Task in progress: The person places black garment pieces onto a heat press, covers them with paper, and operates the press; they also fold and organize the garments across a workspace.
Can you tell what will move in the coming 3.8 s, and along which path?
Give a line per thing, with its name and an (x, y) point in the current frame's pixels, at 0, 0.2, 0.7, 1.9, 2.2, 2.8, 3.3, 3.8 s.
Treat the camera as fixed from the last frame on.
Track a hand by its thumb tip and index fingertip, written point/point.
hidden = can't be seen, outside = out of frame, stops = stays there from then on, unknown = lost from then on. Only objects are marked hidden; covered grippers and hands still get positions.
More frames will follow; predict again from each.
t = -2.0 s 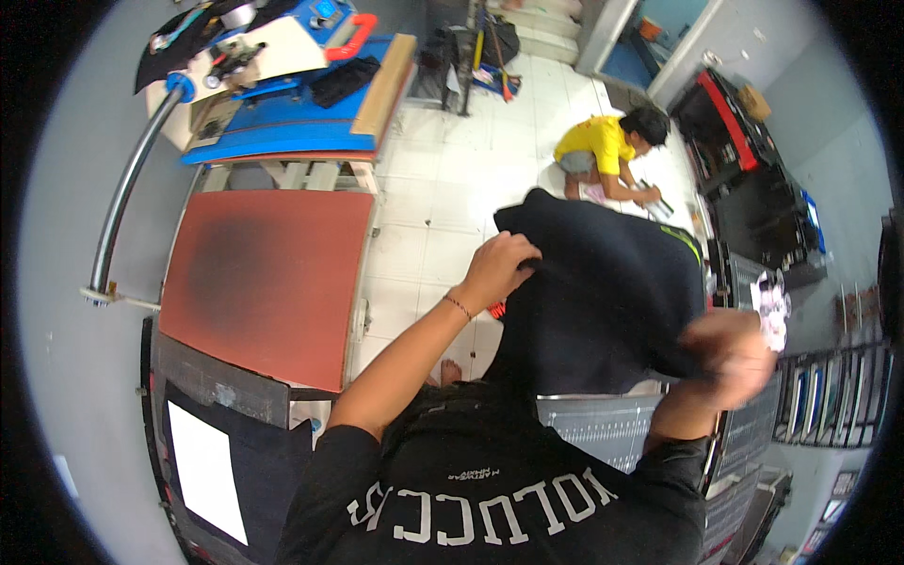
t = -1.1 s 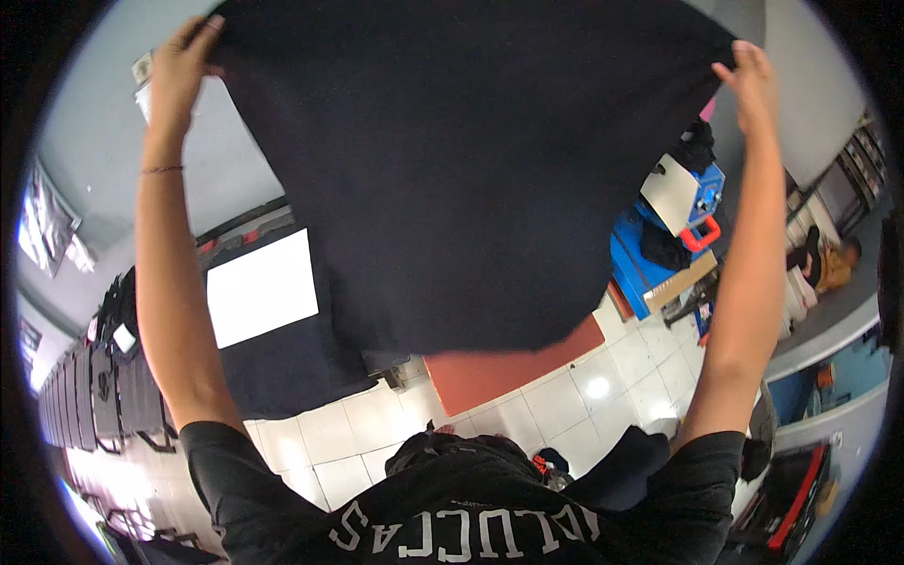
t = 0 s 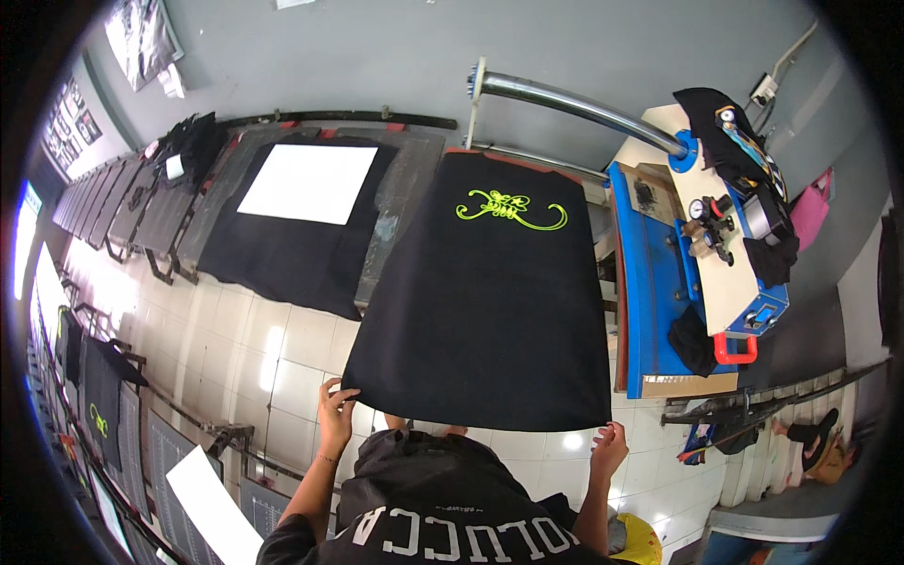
black garment piece with neon print: (494, 297) (498, 302) (513, 311) stops
white paper sheet: (212, 508) (212, 508) (212, 508) (453, 176) (514, 220) (500, 225) (539, 235) (585, 241)
left hand: (354, 403)/(359, 393) (358, 414)/(363, 404) (268, 436)/(236, 428) (436, 259)/(456, 200) (494, 270)/(522, 242) (520, 277)/(531, 254) (523, 288)/(517, 256) (560, 249)/(542, 243)
right hand: (612, 428)/(609, 423) (611, 432)/(608, 429) (572, 429)/(577, 430) (543, 446)/(546, 438) (607, 441)/(607, 429) (710, 344)/(727, 339) (700, 343)/(721, 344) (752, 342)/(765, 328)

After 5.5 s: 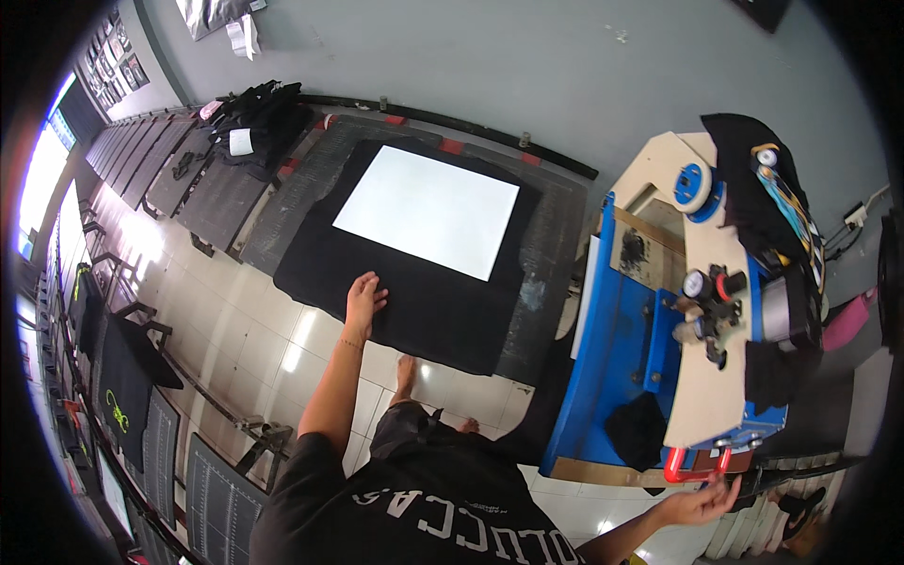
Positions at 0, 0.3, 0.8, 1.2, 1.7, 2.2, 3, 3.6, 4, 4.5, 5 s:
white paper sheet: (428, 210) (428, 210) (427, 198) (450, 215) (565, 205) (621, 148) (540, 311) (258, 501) outside (250, 553) hidden
left hand: (374, 279)/(375, 274) (339, 227)/(334, 230) (354, 213)/(347, 201) (374, 223)/(359, 204) (416, 210)/(408, 186) (484, 194)/(481, 172) (396, 289)/(436, 259) (237, 534)/(237, 529) outside (257, 405)/(234, 394) (401, 214)/(379, 200)
right hand: (720, 487)/(736, 477) (477, 298)/(479, 289) (368, 215)/(379, 218) (463, 200)/(469, 208) (618, 178)/(624, 191) (664, 191)/(687, 187) (649, 377)/(659, 351) (672, 461)/(665, 440) (688, 452)/(681, 434) (737, 476)/(738, 463) (728, 482)/(716, 475)

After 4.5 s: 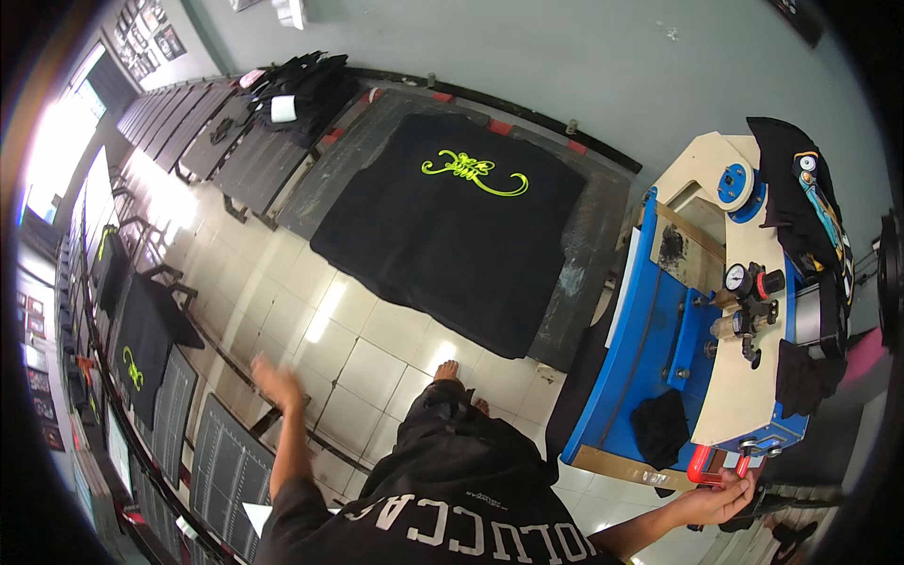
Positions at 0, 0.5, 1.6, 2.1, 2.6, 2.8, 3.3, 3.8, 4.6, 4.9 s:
left hand: (283, 368)/(260, 356) (447, 190)/(425, 174) (515, 207)/(504, 183) (526, 227)/(520, 199) (555, 278)/(567, 248) (549, 258)/(549, 228) (545, 240)/(542, 211) (482, 332)/(499, 305) (308, 250)/(314, 255) (351, 259)/(349, 256)
right hand: (747, 482)/(748, 469) (736, 488)/(726, 480) (736, 497)/(722, 488) (734, 496)/(721, 485) (731, 500)/(719, 488) (731, 498)/(720, 486) (735, 493)/(724, 481) (733, 497)/(724, 485) (723, 470)/(718, 465) (720, 467)/(706, 469)

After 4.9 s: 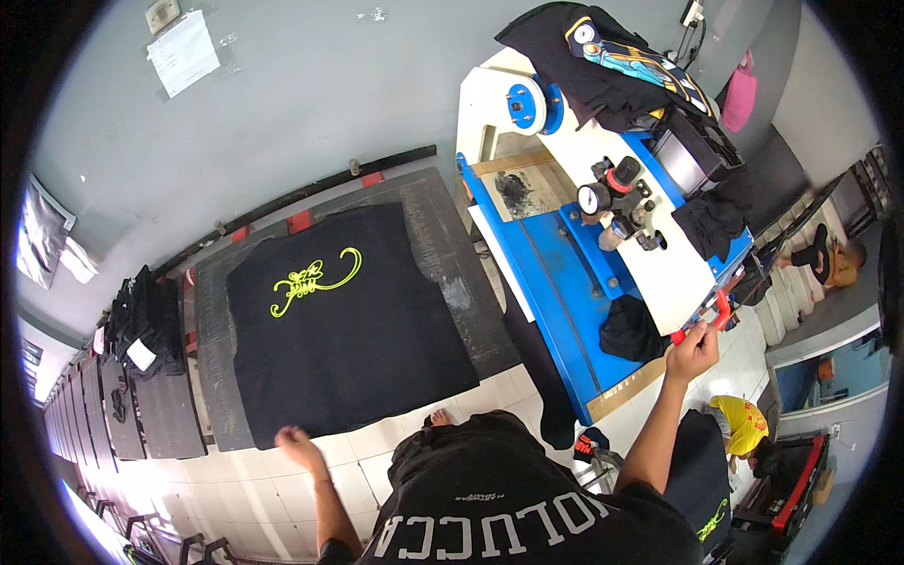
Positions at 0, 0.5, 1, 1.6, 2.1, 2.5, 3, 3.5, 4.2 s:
black garment piece with neon print: (534, 353) (534, 353) (490, 350) (414, 392) (406, 391) (238, 467) (175, 324) (185, 396) (225, 390)
white paper sheet: (500, 261) (500, 261) (500, 261) (500, 261) (400, 296) (280, 389) (225, 340) (194, 306) (223, 323)
blue and cream heat press head: (607, 233) (617, 222) (624, 212) (612, 204) (620, 207) stops
left hand: (294, 430)/(290, 429) (486, 402)/(484, 396) (439, 441)/(440, 438) (359, 474)/(362, 466) (322, 480)/(326, 476) (111, 444)/(108, 424) (74, 342)/(79, 334) (159, 433)/(166, 432) (209, 447)/(214, 453)
right hand: (702, 322)/(692, 332) (695, 298)/(691, 307) (690, 288)/(692, 294) (645, 309)/(662, 298) (607, 396)/(605, 379) (439, 306)/(412, 241) (139, 229)/(149, 219) (273, 418)/(282, 399) (344, 428)/(348, 432)

